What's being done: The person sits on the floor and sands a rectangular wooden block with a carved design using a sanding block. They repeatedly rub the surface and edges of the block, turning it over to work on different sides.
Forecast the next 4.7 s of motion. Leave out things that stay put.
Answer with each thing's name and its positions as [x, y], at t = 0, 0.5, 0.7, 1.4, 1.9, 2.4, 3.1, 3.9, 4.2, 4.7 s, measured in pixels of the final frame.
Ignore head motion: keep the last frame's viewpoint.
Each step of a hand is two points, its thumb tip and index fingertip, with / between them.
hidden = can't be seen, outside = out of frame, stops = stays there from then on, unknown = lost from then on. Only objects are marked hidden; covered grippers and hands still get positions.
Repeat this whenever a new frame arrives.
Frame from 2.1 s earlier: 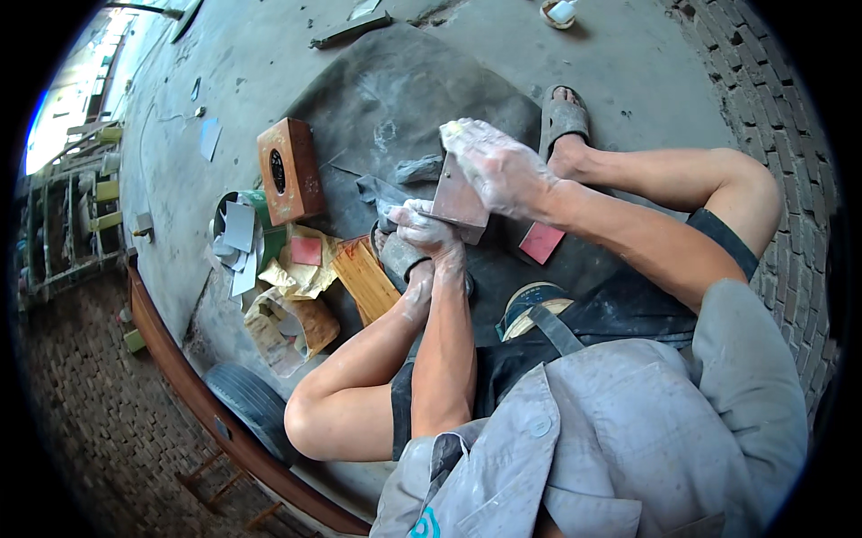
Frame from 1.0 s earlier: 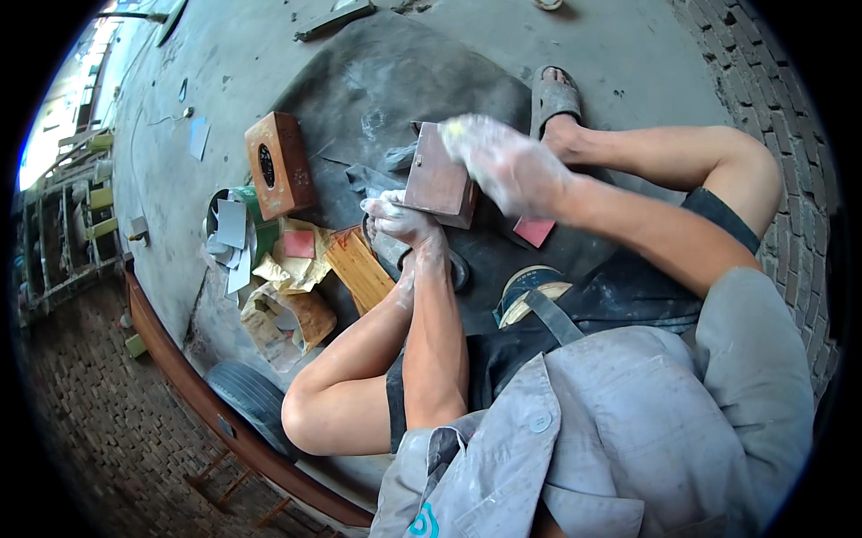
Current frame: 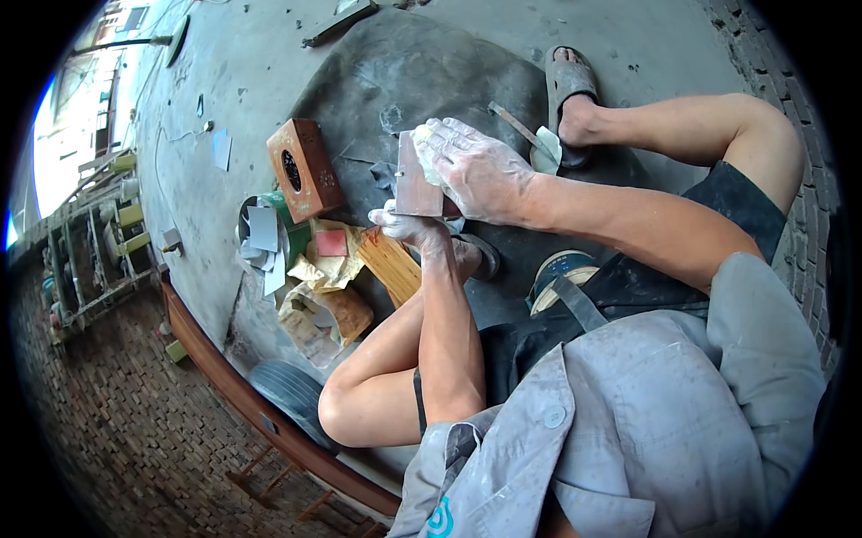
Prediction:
carved reddish wooden box: [423, 178] [461, 182] [456, 181] [442, 206] [429, 140] [467, 150] stops
pale folded sandpaper pad: [428, 152] [433, 126] [474, 140] [461, 209] [522, 144] [517, 151] [495, 97] [452, 96] [441, 97] [481, 130]
left hand: [373, 206]/[395, 198] [392, 205]/[412, 201] [385, 221]/[412, 210] [380, 226]/[421, 233] [402, 206]/[407, 187] [432, 218]/[462, 207] [450, 146]/[440, 171] [453, 154]/[446, 179] [453, 152]/[447, 177] [445, 147]/[441, 171]
right hand: [443, 183]/[427, 143] [455, 159]/[432, 129] [487, 175]/[466, 148] [479, 231]/[456, 211] [524, 143]/[511, 133] [518, 147]/[506, 138] [500, 98]/[484, 85] [462, 114]/[444, 96] [456, 114]/[438, 96] [470, 151]/[480, 121]

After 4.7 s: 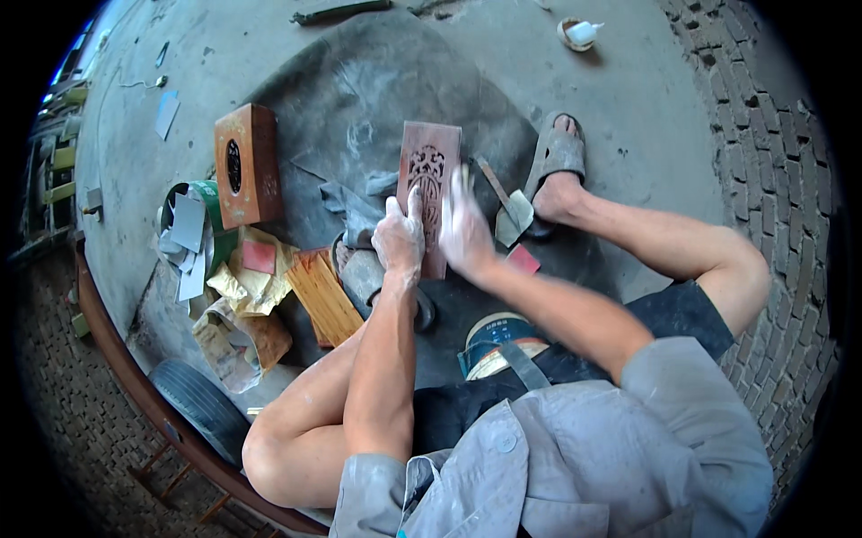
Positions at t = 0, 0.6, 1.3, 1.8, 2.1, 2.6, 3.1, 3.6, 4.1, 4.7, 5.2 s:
pale folded sandpaper pad: [461, 182] [462, 198] [455, 142] [446, 146] [434, 138] [418, 150] [424, 128] [413, 201] [415, 133] [411, 220] [429, 144]
left hand: [414, 186]/[399, 208] [418, 189]/[402, 212] [422, 191]/[405, 211] [420, 186]/[405, 206] [418, 189]/[407, 209] [408, 191]/[410, 207] [411, 192]/[412, 206] [395, 234]/[396, 233] [396, 231]/[398, 228] stops
right hand: [443, 201]/[461, 170] [453, 213]/[458, 175] [468, 174]/[449, 139] [456, 175]/[437, 142] [449, 168]/[429, 132] [440, 177]/[408, 150] [441, 157]/[415, 123] [442, 225]/[407, 204] [438, 160]/[405, 133] [445, 236]/[409, 225] [449, 173]/[421, 140]

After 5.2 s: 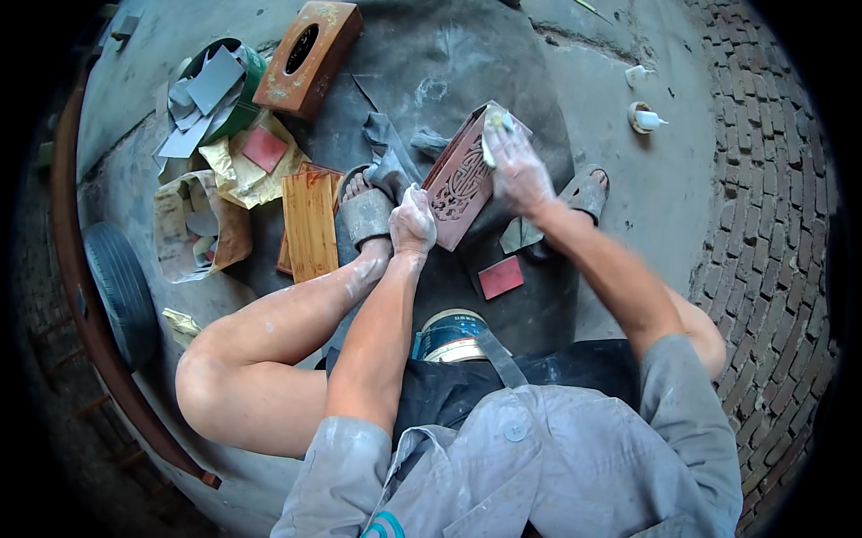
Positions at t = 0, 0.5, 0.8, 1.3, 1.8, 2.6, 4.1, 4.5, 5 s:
carved reddish wooden box: [466, 176] [475, 164] [476, 163] [468, 172] [467, 172] [464, 174] [462, 181] [467, 180] [479, 162]
pale folded sandpaper pad: [496, 130] [457, 195] [457, 200] [500, 144] [491, 179] [490, 188] [489, 127] [491, 120] [452, 170]
right hand: [497, 164]/[491, 123] [477, 218]/[456, 187] [476, 214]/[457, 181] [510, 179]/[496, 142] [492, 211]/[487, 171] [484, 216]/[486, 178] [494, 167]/[483, 130] [497, 161]/[486, 123] [465, 206]/[448, 168]

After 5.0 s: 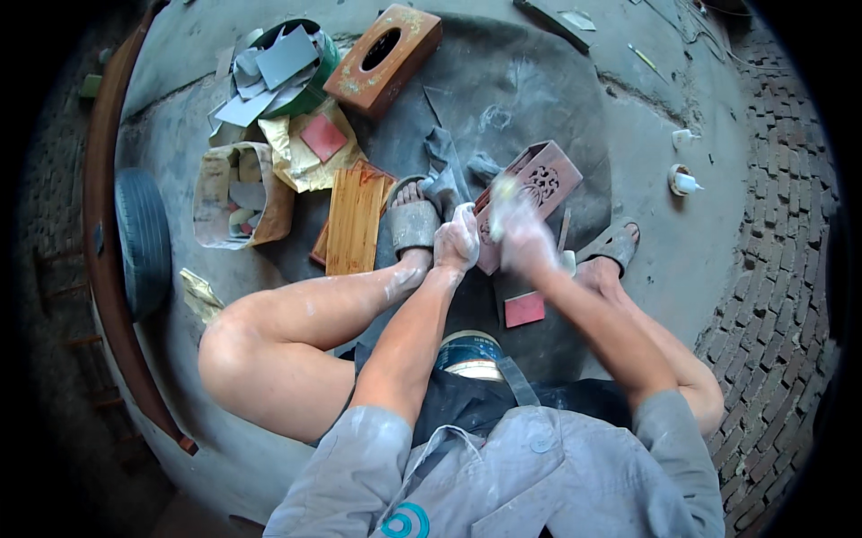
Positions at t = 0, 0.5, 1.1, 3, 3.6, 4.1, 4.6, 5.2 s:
carved reddish wooden box: [528, 195] [514, 205] [524, 195] [520, 203] [517, 198] [517, 202] [506, 214] [526, 251]
pale folded sandpaper pad: [504, 198] [519, 184] [503, 222] [562, 187] [524, 209] [566, 159] [521, 145] [582, 256]
left hand: [470, 212]/[469, 206] [467, 210]/[469, 206] [468, 208]/[472, 207] [467, 208]/[470, 212] [468, 209]/[470, 211] [471, 210]/[472, 212] [471, 211]/[471, 212] [544, 147]/[512, 149]
right hand: [508, 233]/[500, 194] [527, 219]/[515, 178] [512, 252]/[497, 217] [540, 242]/[533, 210] [529, 237]/[530, 198] [548, 192]/[554, 157] [535, 175]/[521, 142] [565, 254]/[555, 255]

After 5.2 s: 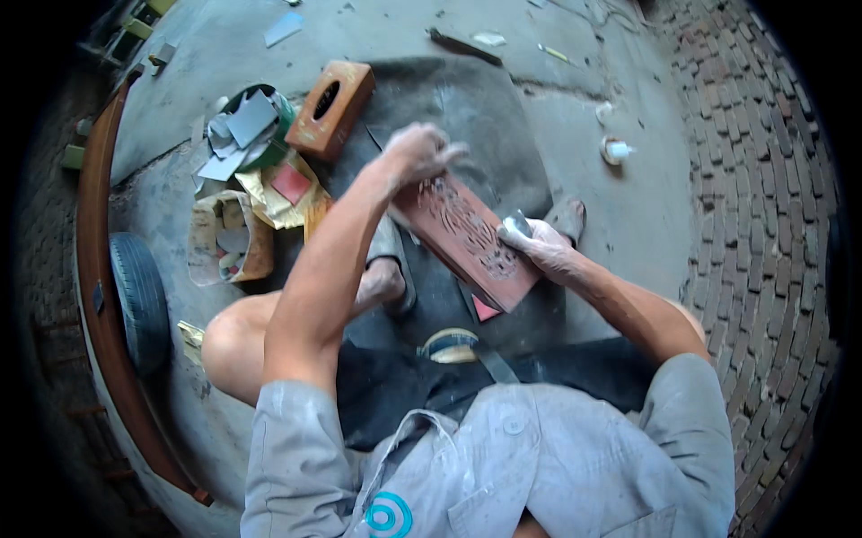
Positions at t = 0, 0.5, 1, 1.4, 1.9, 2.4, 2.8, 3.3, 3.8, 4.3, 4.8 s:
carved reddish wooden box: [466, 237] [456, 254] [446, 263] [441, 262] [445, 256] [434, 268] [447, 267] stops
pale folded sandpaper pad: [515, 227] [473, 281] [473, 288] [472, 258] [462, 266] [485, 252] [486, 249] [479, 239] [468, 229] [475, 244] [481, 236]
left hand: [458, 148]/[436, 159] [435, 295]/[390, 258] [442, 329]/[386, 281] [429, 326]/[388, 281] [425, 324]/[418, 264] [432, 304]/[424, 251] [453, 306]/[444, 251] stops
right hand: [497, 228]/[492, 234] [459, 269]/[456, 267] [484, 272]/[470, 271] [475, 281]/[472, 249] [463, 280]/[461, 252] [483, 266]/[482, 241] [483, 272]/[485, 239] [475, 258]/[476, 224] [471, 252]/[469, 218] [480, 274]/[473, 240] [484, 271]/[477, 236]

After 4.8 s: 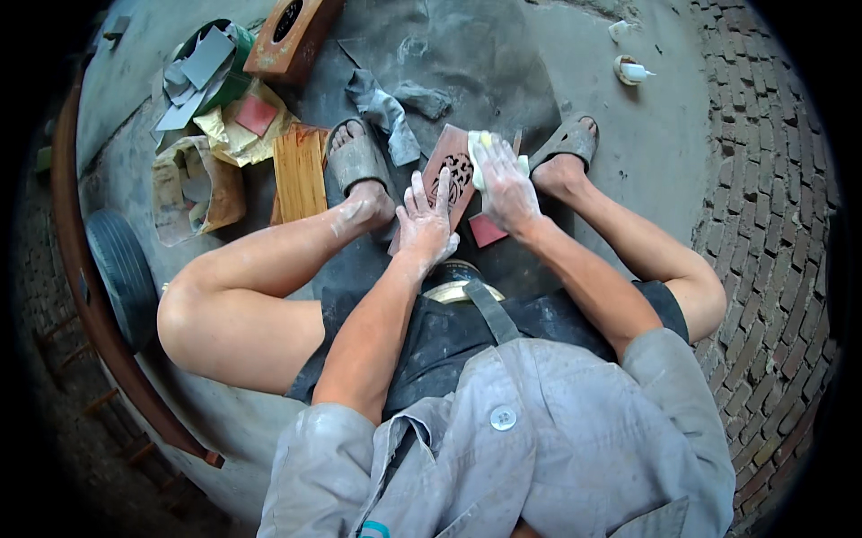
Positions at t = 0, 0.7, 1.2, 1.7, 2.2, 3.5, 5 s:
carved reddish wooden box: [443, 186] [444, 184] [442, 187] [448, 193] [447, 199] [429, 166] [451, 172]
pale folded sandpaper pad: [481, 153] [461, 197] [469, 143] [458, 141] [454, 144] [489, 116] [413, 196]
left hand: [452, 237]/[443, 170] [451, 237]/[442, 171] [457, 233]/[439, 168] [468, 235]/[439, 172] [469, 235]/[427, 174] [405, 233]/[356, 179] [419, 244]/[410, 207]
right hand: [485, 193]/[476, 153] [479, 218]/[462, 182] [481, 169]/[462, 132] [474, 169]/[452, 134] [467, 168]/[444, 136] [485, 131]/[478, 104] [421, 221]/[411, 183]

